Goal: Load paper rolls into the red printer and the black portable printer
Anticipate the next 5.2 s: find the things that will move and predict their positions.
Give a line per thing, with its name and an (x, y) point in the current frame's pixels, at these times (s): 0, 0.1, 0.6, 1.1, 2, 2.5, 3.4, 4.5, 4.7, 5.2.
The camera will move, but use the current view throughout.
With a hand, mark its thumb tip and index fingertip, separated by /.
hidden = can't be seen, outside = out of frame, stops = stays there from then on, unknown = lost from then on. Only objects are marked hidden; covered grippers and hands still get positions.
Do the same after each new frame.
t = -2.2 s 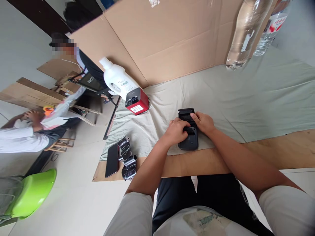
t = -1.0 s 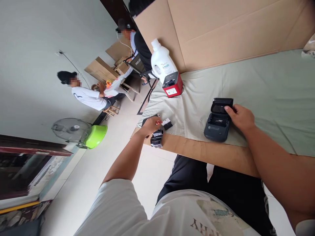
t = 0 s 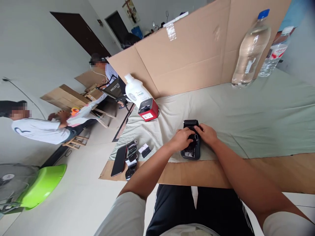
black portable printer: (191, 143) (191, 143) (192, 142) (192, 144) (191, 146) (185, 140) (244, 92) stops
red printer with black lid: (148, 110) (148, 110) (148, 110) (148, 110) (148, 110) (148, 110) (148, 110) (185, 121) (193, 127) (196, 130)
left hand: (191, 140)/(195, 135) (191, 140)/(195, 135) (192, 137)/(192, 138) (189, 147)/(189, 142) (189, 141)/(185, 131) (182, 135)/(176, 128) (202, 181)/(204, 179) unknown
right hand: (194, 126)/(196, 130) (194, 126)/(196, 130) (196, 125)/(197, 130) (198, 130)/(192, 126) (190, 141)/(193, 133) (185, 136)/(187, 134) (220, 114)/(224, 110) (198, 112)/(196, 110) (206, 109)/(198, 115) (202, 116)/(204, 111)

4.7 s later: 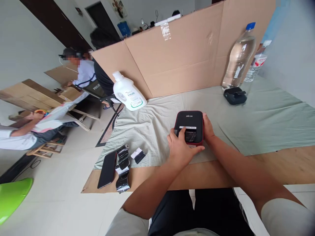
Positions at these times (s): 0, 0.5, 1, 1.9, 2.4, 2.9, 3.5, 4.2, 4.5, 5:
black paper roll with loose tail: (123, 153) (123, 153) (123, 153) (123, 153) (123, 153) (123, 158) (148, 149) (191, 132) (192, 131) hidden
black paper roll with loose tail: hidden hidden hidden (193, 128) (139, 145) (137, 149) stops
left hand: (201, 146)/(184, 127) (180, 138)/(176, 127) (179, 137)/(175, 117) (190, 130)/(191, 125) (139, 139)/(141, 134) (127, 153)/(128, 147) (149, 149)/(155, 142) (192, 129)/(195, 127) (186, 110)/(185, 106) (181, 138)/(186, 130)
right hand: (203, 111)/(194, 117) (199, 118)/(200, 113) (198, 136)/(195, 120) (207, 128)/(203, 127) (206, 126)/(202, 126) (205, 126)/(202, 125) (206, 126)/(202, 124) (192, 143)/(194, 137) (190, 146)/(194, 141) (188, 145)/(193, 127)

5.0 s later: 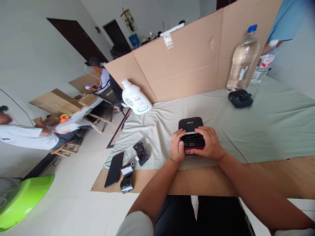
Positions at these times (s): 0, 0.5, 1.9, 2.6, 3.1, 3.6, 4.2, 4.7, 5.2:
black portable printer: (241, 98) (241, 98) (241, 98) (241, 98) (237, 97) (183, 134) (181, 141) (186, 140) (184, 140)
red printer with black lid: (191, 134) (192, 135) (145, 116) stops
left hand: (181, 141)/(186, 134) (180, 142)/(177, 131) (143, 110)/(141, 110) (181, 141)/(183, 142) (184, 143)/(186, 144) (175, 137)/(176, 131) (179, 140)/(174, 129) (178, 141)/(177, 128) (178, 142)/(177, 129)
right hand: (189, 149)/(194, 131) (205, 134)/(204, 126) (193, 142)/(191, 141) (209, 139)/(207, 133) (230, 104)/(243, 93) (186, 144)/(188, 130) (179, 145)/(187, 127) (184, 141)/(189, 126) (188, 137)/(188, 129)

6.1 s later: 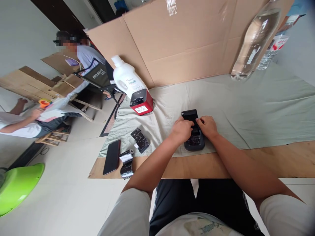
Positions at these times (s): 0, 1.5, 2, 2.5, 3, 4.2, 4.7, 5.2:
black portable printer: (193, 132) (192, 132) (192, 132) (191, 132) (193, 132) (193, 138) (202, 117) (244, 84)
black paper roll with loose tail: (194, 137) (143, 162) stops
black paper roll with loose tail: (127, 163) (126, 162) (172, 163) (193, 133) (193, 135) hidden hidden hidden
left hand: (191, 129)/(193, 129) (128, 157)/(130, 150) (173, 154)/(178, 144) (191, 132)/(195, 128) (186, 118)/(183, 113) (188, 133)/(182, 123) (191, 134)/(190, 128) (197, 142)/(200, 133)
right hand: (196, 119)/(198, 124) (196, 119)/(197, 122) (196, 119)/(195, 120) (195, 119)/(195, 118) (200, 113)/(195, 114) (190, 128)/(189, 120) (201, 112)/(204, 110) (248, 74)/(248, 78)

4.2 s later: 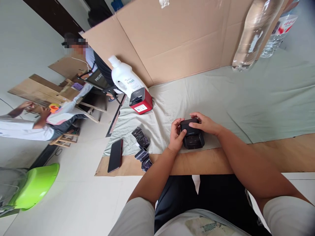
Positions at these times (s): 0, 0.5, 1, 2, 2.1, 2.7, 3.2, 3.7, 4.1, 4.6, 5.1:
black portable printer: (192, 134) (202, 112) (248, 74) stops
red printer with black lid: (141, 101) (141, 101) (141, 101) (141, 100) (142, 100) (190, 121) (190, 126) (188, 126) (190, 126) stops
left hand: (186, 129)/(181, 120) (190, 130)/(190, 124) (198, 138)/(200, 128) (148, 99)/(134, 98) (147, 99)/(135, 99) (199, 125)/(183, 114) (202, 143)/(183, 127) (170, 122)/(174, 117) (177, 134)/(177, 118) (175, 136)/(172, 115) (179, 124)/(180, 116)
right hand: (189, 124)/(189, 116) (200, 106)/(203, 105) (251, 63)/(252, 67) (208, 122)/(210, 112) (208, 122)/(210, 112) (208, 122)/(210, 112) (208, 122)/(210, 113) (188, 140)/(187, 131) (189, 140)/(191, 135) (188, 140)/(190, 136) (213, 123)/(206, 113)

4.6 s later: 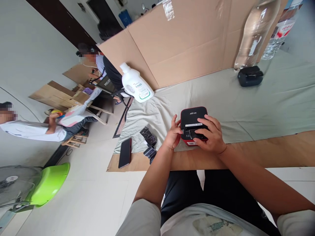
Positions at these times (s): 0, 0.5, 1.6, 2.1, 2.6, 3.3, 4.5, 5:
black paper roll with loose tail: hidden (195, 126) (137, 139) (136, 146) stops
black paper roll with loose tail: (148, 136) (148, 136) (148, 136) (148, 136) (170, 139) (193, 131) hidden hidden
left hand: (181, 133)/(177, 115) (185, 122)/(185, 115) (139, 134)/(141, 129) (140, 134)/(140, 128) (167, 135)/(172, 124) (194, 126)/(200, 122) (185, 131)/(190, 124) (183, 135)/(184, 124)
right hand: (193, 137)/(195, 134) (216, 121)/(209, 112) (213, 119)/(207, 114) (212, 118)/(208, 117) (212, 118)/(207, 117) (213, 117)/(208, 117) (191, 141)/(197, 127) (202, 132)/(204, 122)

